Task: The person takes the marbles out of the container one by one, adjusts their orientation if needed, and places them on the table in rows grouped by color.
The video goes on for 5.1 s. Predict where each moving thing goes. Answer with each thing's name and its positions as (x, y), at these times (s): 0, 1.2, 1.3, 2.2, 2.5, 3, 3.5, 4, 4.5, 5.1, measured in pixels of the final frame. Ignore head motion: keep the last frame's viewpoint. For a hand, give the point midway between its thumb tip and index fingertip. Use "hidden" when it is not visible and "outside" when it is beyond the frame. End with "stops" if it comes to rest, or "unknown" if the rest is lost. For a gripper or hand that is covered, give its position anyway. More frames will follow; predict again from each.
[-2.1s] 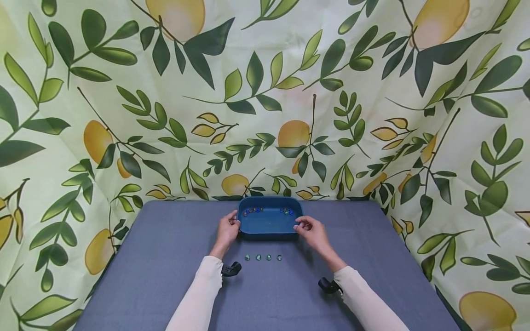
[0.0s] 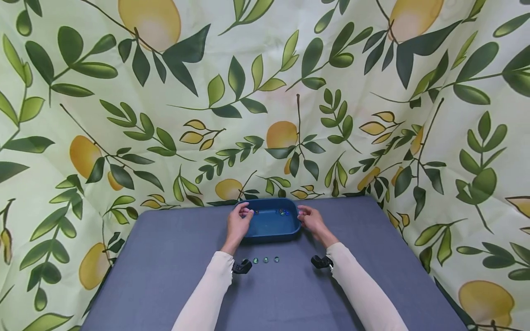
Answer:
green glass marble: hidden hidden hidden hidden hidden (291, 218) (290, 217) (287, 216) (286, 220) (286, 245)
left hand: (251, 209) (280, 214) (281, 214) (286, 218) (289, 219) (294, 223) (293, 219) (290, 216) (289, 220) (289, 248)

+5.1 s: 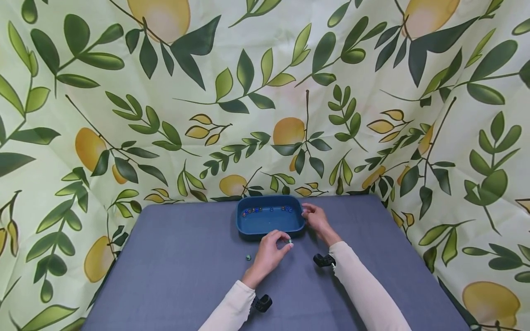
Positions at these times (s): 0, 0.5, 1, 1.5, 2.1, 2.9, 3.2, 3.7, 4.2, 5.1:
green glass marble: (291, 242) (292, 250) (293, 252) stops
left hand: (295, 245) (296, 254) (297, 257) (297, 258) (275, 233) (237, 218) stops
right hand: (306, 210) (306, 210) (306, 210) (306, 210) (306, 210) (306, 210) (306, 210) (307, 212) (310, 210) (280, 198)

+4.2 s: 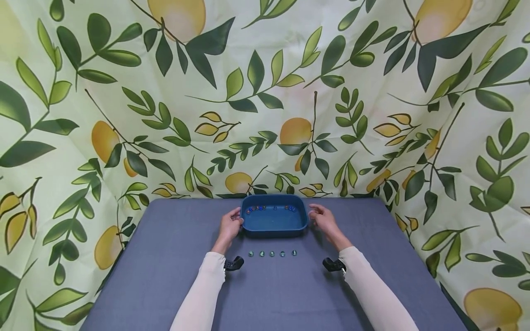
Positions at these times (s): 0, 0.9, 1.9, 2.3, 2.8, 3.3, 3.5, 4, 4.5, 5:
blue glass marble: hidden hidden hidden hidden (261, 212) (261, 208) (265, 206) (274, 210) (276, 229) (262, 251)
right hand: (314, 210) (285, 197) (264, 205) (263, 209) (262, 213) (262, 209) (266, 206) (275, 210) (275, 234) (263, 256)

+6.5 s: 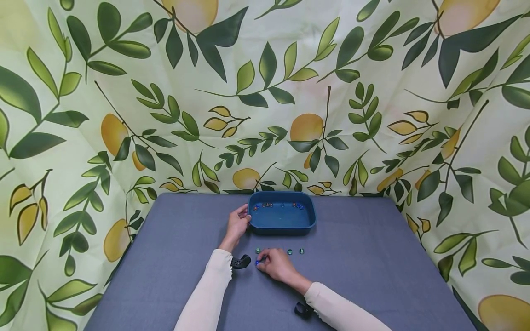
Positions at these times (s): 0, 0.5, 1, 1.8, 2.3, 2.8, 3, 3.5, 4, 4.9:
right hand: (259, 267) (264, 264) (278, 239) (286, 203) (284, 204) (286, 206) (286, 207) (285, 209) (280, 208) (273, 209)

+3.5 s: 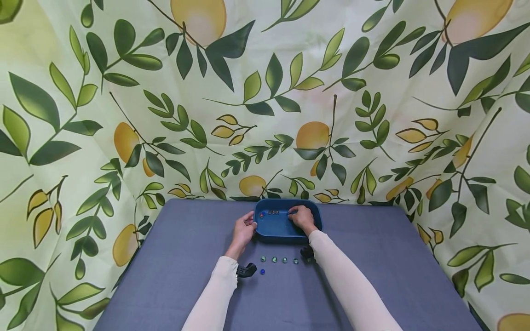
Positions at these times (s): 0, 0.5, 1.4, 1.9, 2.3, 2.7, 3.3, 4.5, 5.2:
blue glass marble: hidden hidden (277, 216) (277, 213) (275, 211) (278, 213) (282, 229) (276, 267) (275, 270)
right hand: (291, 216) (286, 215) (279, 216) (279, 214) (276, 211) (279, 214) (283, 230) (277, 271) (275, 276)

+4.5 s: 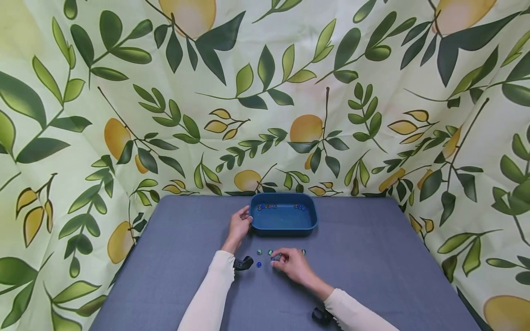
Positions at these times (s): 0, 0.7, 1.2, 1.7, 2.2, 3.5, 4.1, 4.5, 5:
right hand: (273, 264) (271, 269) (271, 268) (284, 247) (286, 216) (266, 206) (265, 209) stops

